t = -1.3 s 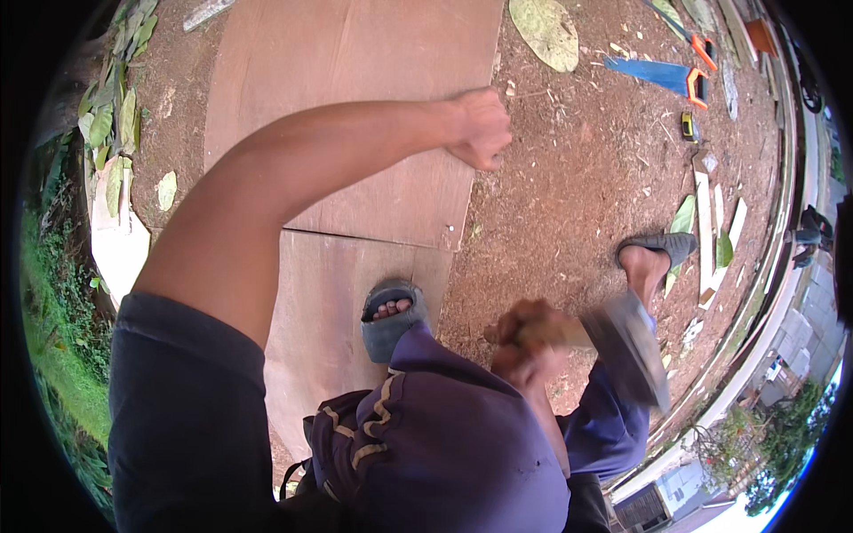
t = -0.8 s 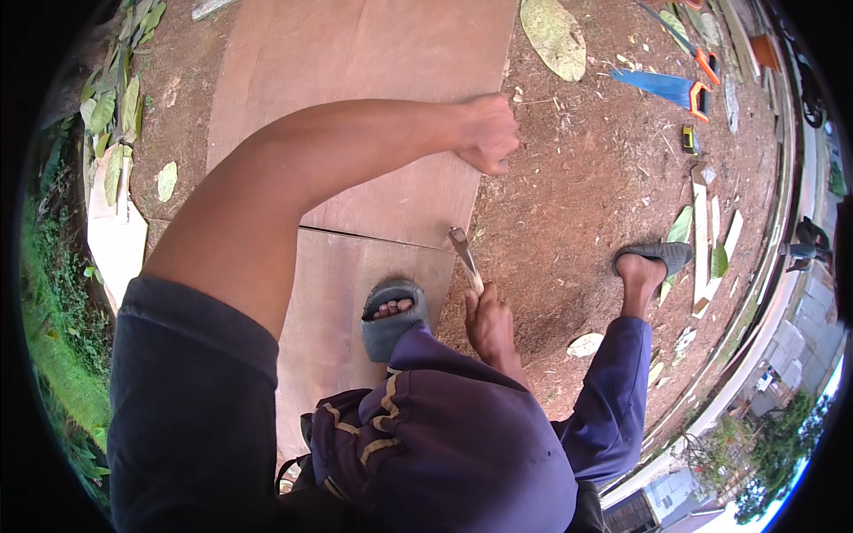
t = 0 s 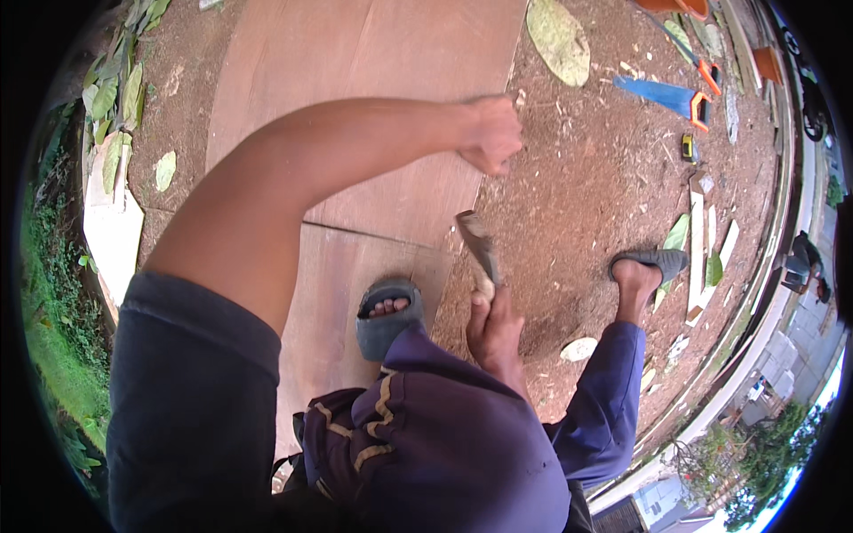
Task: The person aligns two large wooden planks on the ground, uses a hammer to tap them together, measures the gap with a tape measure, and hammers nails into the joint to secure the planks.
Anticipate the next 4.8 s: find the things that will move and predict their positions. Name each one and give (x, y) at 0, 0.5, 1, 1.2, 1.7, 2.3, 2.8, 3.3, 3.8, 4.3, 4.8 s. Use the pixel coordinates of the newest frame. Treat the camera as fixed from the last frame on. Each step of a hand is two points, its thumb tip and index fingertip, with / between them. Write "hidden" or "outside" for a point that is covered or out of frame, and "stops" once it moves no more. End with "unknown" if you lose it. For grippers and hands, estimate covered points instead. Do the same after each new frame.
wooden-handled hatchet hammer: (481, 266) (490, 290) (478, 250) (493, 252) (606, 113) (583, 86) stops
small metal nail: hidden hidden hidden hidden hidden hidden hidden hidden (621, 108) (493, 140) (439, 158)
left hand: (500, 163)/(482, 145) (497, 166)/(481, 146) (502, 168)/(485, 150) (496, 173)/(480, 157) (507, 154)/(523, 126) (463, 147)/(484, 116) (455, 156)/(422, 107) (581, 165)/(561, 141) (619, 111)/(616, 107) (503, 147)/(496, 139) (448, 164)/(444, 151)
right hand: (472, 296)/(483, 289) (476, 303)/(483, 297) (472, 279)/(486, 283) (499, 277)/(515, 275) (627, 139)/(640, 137) outside outside outside (631, 111)/(625, 115) (609, 95)/(603, 68) (625, 97)/(620, 86)

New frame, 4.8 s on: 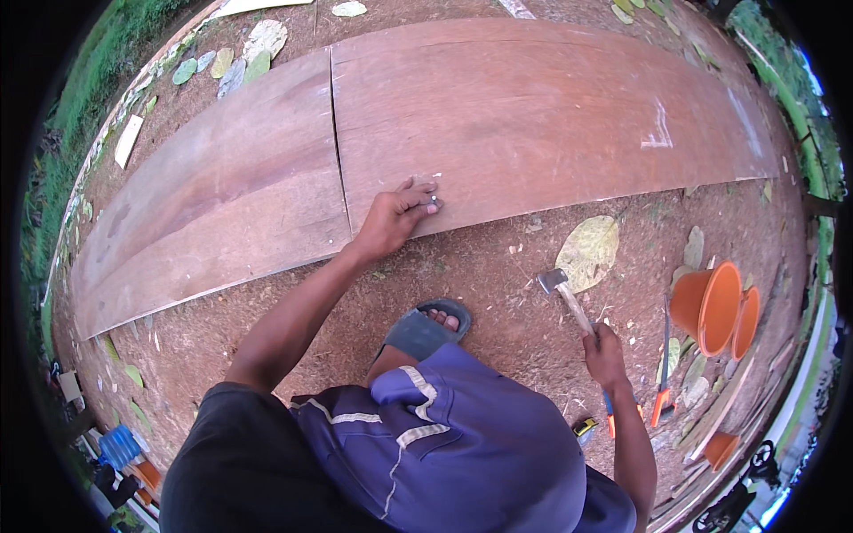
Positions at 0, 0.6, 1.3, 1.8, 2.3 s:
wooden-handled hatchet hammer: (572, 301) (477, 224) (471, 227) (477, 216) (491, 245)
right hand: (585, 337)/(591, 328) (502, 272)/(517, 275) (497, 275)/(512, 278) (499, 275)/(508, 266) (504, 293)/(518, 288)

